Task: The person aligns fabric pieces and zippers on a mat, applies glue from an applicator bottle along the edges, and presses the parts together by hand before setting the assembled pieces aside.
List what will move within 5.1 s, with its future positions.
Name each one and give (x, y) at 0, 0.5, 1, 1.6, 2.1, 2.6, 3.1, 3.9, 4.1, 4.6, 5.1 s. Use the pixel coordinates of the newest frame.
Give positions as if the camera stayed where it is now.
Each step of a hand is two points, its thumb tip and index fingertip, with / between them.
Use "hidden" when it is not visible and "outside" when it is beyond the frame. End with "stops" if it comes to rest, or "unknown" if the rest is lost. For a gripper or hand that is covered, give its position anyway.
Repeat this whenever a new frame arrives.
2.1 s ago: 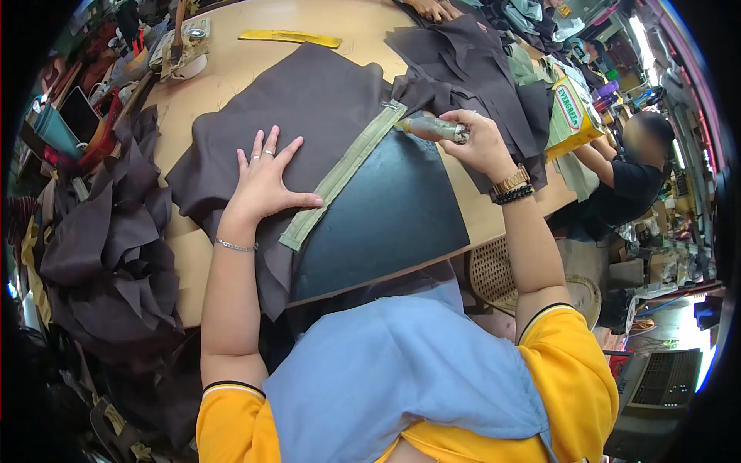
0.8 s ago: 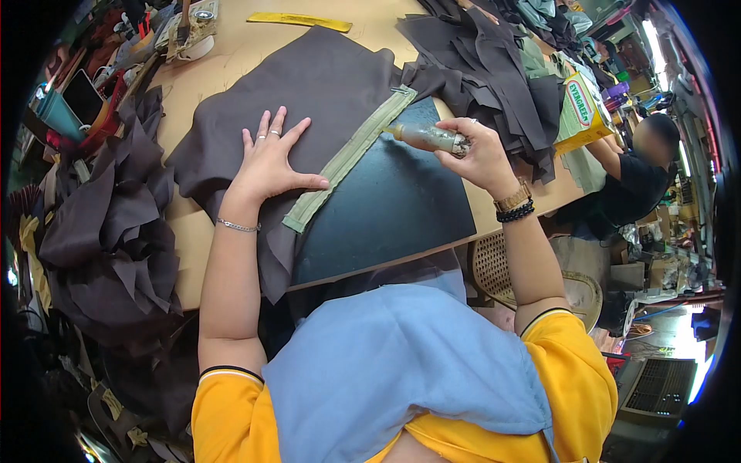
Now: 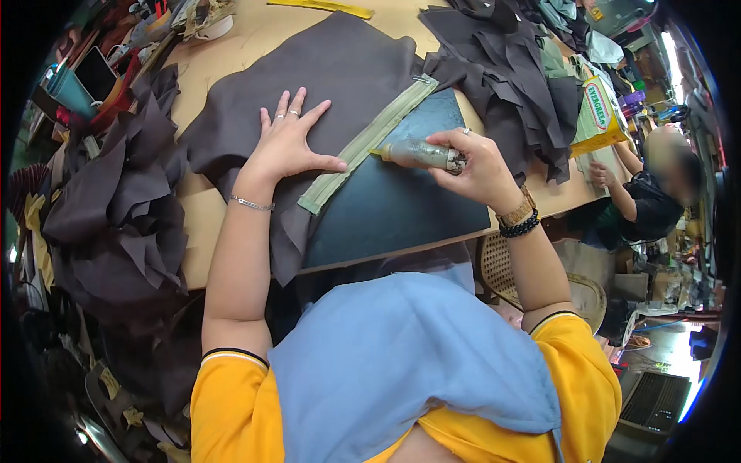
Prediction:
glue applicator bottle: (418, 155) (400, 175) (388, 189) (364, 208) (482, 132) hidden hidden (498, 164) (497, 159) (477, 89) (466, 86)
right hand: (439, 169)/(434, 141) (421, 187)/(413, 159) (411, 197)/(399, 171) (393, 217)/(378, 193) (485, 153)/(484, 141) (446, 102)/(450, 81) (423, 82)/(417, 70) (478, 106)/(484, 102) (493, 173)/(506, 162) (481, 106)/(490, 88) (475, 99)/(478, 78)

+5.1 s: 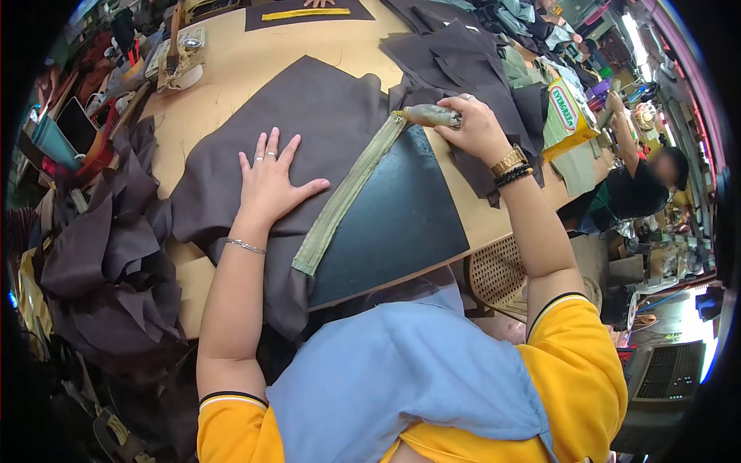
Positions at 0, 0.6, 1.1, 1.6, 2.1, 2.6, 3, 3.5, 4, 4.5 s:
glue applicator bottle: (430, 116) (429, 117) (422, 129) (409, 145) (417, 136) (391, 170) (376, 196) (352, 229) (344, 236) (325, 259)
right hand: (440, 127)/(441, 105) (440, 128)/(439, 107) (434, 142)/(432, 119) (425, 156)/(419, 130) (431, 150)/(427, 124) (410, 181)/(404, 155) (397, 206)/(387, 179) (379, 237)/(365, 210) (374, 243)/(355, 215) (362, 261)/(336, 240)

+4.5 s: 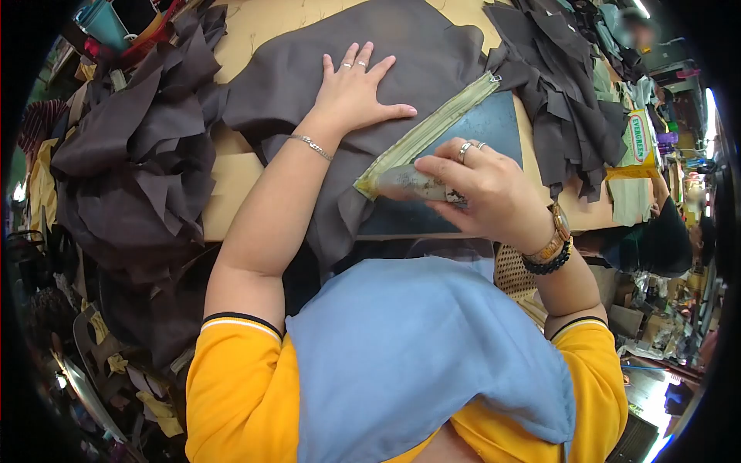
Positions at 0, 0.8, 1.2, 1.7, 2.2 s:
glue applicator bottle: (411, 184) (508, 121) (543, 140) (556, 172) (556, 172)
right hand: (440, 201)/(426, 168) (512, 139)/(520, 113) (539, 157)/(539, 141) (501, 193)/(518, 164) (480, 199)/(489, 175)

